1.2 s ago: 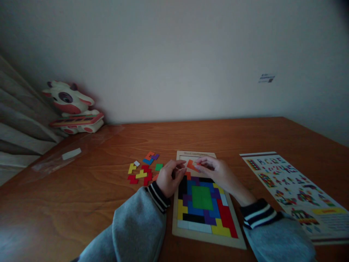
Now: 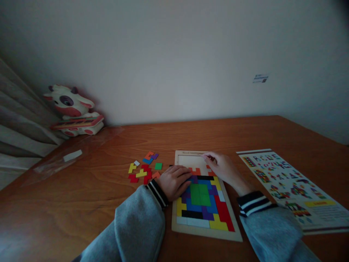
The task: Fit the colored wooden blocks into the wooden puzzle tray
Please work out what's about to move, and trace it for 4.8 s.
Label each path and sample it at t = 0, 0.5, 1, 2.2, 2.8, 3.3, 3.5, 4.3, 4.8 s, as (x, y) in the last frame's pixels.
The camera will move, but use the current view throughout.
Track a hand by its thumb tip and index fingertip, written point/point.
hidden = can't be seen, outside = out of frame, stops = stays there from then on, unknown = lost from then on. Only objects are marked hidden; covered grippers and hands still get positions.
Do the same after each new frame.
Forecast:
orange U-shaped block: (156, 175) (156, 175) (161, 176) (197, 169) (203, 158) (203, 168) stops
left hand: (191, 183)/(195, 176) (157, 179)/(156, 167) (161, 177)/(165, 173) (193, 169)/(190, 161) (203, 191)/(204, 182) (202, 193)/(201, 178) (202, 193)/(201, 178) (203, 193)/(206, 178) (206, 197)/(209, 180)
right hand: (205, 157)/(200, 157) (205, 158)/(201, 159) (211, 153)/(208, 154) (200, 158)/(196, 160) (206, 154)/(203, 153) (203, 164)/(201, 164) (203, 166)/(201, 162) (208, 163)/(206, 162) (205, 166)/(207, 166)

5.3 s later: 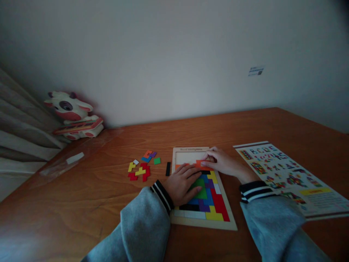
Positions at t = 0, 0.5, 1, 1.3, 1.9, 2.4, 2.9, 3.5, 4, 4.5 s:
small white square block: (136, 162) (136, 162) (136, 162) (137, 161) (138, 160) (165, 159) (199, 157) (203, 164) stops
left hand: (201, 190)/(205, 174) (201, 190)/(204, 174) (197, 181)/(200, 172) (148, 160)/(152, 156) (139, 162)/(139, 158) (176, 166)/(176, 166) (188, 180)/(186, 164) (188, 181)/(186, 171) stops
right hand: (202, 163)/(204, 162) (202, 165)/(202, 161) (203, 158)/(203, 160) (203, 156)/(203, 159) (203, 156)/(203, 158) (188, 169)/(186, 164) (200, 157)/(198, 158) (202, 163)/(201, 161) stops

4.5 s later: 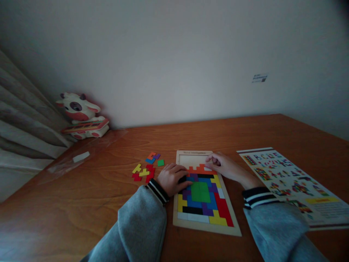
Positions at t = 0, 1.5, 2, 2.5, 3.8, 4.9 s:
orange notched block: (152, 156) (151, 156) (153, 157) (187, 165) (191, 167) (191, 167)
left hand: (192, 183)/(189, 175) (154, 160)/(152, 153) (154, 157)/(154, 154) (187, 167)/(186, 161) (189, 174)/(192, 171) (157, 184)/(147, 161)
right hand: (205, 164)/(207, 163) (207, 157)/(207, 159) (207, 157)/(207, 159) (191, 166)/(188, 164) (204, 151)/(200, 154) (203, 156)/(203, 157)

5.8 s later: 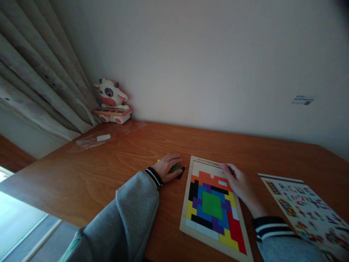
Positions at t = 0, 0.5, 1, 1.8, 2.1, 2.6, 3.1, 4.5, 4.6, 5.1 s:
wooden puzzle tray: (214, 205) (214, 205) (214, 205) (214, 205) (214, 205) (214, 205) (220, 202) (205, 203) stops
green square block: (176, 168) (176, 171) (180, 171) (195, 167) (195, 172) (191, 172) (188, 172) stops
black bar block: (181, 172) (183, 173) (183, 173) hidden hidden hidden (188, 175) (171, 166) (172, 165) (176, 168)
left hand: (180, 172)/(182, 160) (167, 173)/(169, 160) (181, 177)/(185, 168) (195, 166)/(194, 164) (198, 169)/(197, 167) (199, 179)/(203, 176) (188, 174)/(188, 161) (173, 170)/(179, 159) (173, 169)/(177, 157) (171, 167)/(173, 158)
right hand: (223, 165)/(220, 167) (223, 167)/(220, 168) (222, 167)/(219, 167) (221, 166)/(217, 168) (221, 166)/(216, 167) (221, 167)/(216, 167) (228, 169)/(229, 166) (214, 165)/(210, 163) (221, 161)/(215, 160) (230, 158)/(225, 158)

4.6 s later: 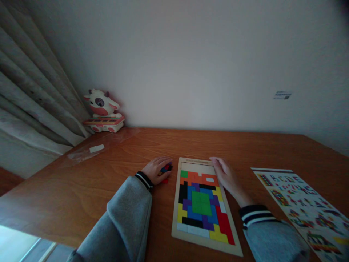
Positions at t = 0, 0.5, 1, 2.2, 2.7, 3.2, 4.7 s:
left hand: (169, 173)/(173, 160) (167, 171)/(169, 162) (158, 173)/(160, 162) (160, 175)/(162, 165) (159, 176)/(161, 165) (157, 173)/(159, 166) (165, 183)/(171, 178)
right hand: (215, 160)/(210, 159) (223, 156)/(219, 156) (223, 157)/(219, 157) (220, 157)/(217, 157) stops

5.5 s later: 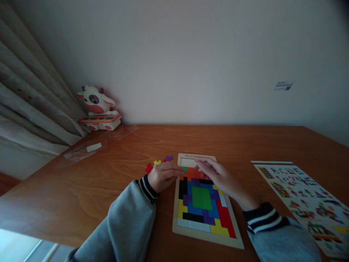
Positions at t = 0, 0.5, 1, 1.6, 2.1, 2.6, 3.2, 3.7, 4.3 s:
red zigzag block: (182, 173) (196, 170) (201, 165) (201, 168) (201, 168) (201, 168) (201, 168) (201, 168) hidden
red T-shaped block: (149, 169) (149, 169) (149, 169) (149, 169) (148, 168) (150, 165) (148, 163) (151, 165) (187, 163)
left hand: (178, 175)/(186, 176) (187, 179)/(194, 177) (189, 182)/(193, 179) (178, 174)/(183, 172) (150, 170)/(155, 163) (151, 166)/(158, 160) (152, 164)/(154, 161) (150, 167)/(158, 162) (186, 166)/(185, 163)
right hand: (200, 164)/(195, 163) (198, 167)/(194, 164) (203, 163)/(200, 160) (207, 160)/(202, 160) (205, 162)/(201, 161) (205, 161)/(202, 161) (205, 161)/(202, 160) (207, 159)/(203, 158) (193, 167)/(189, 161)

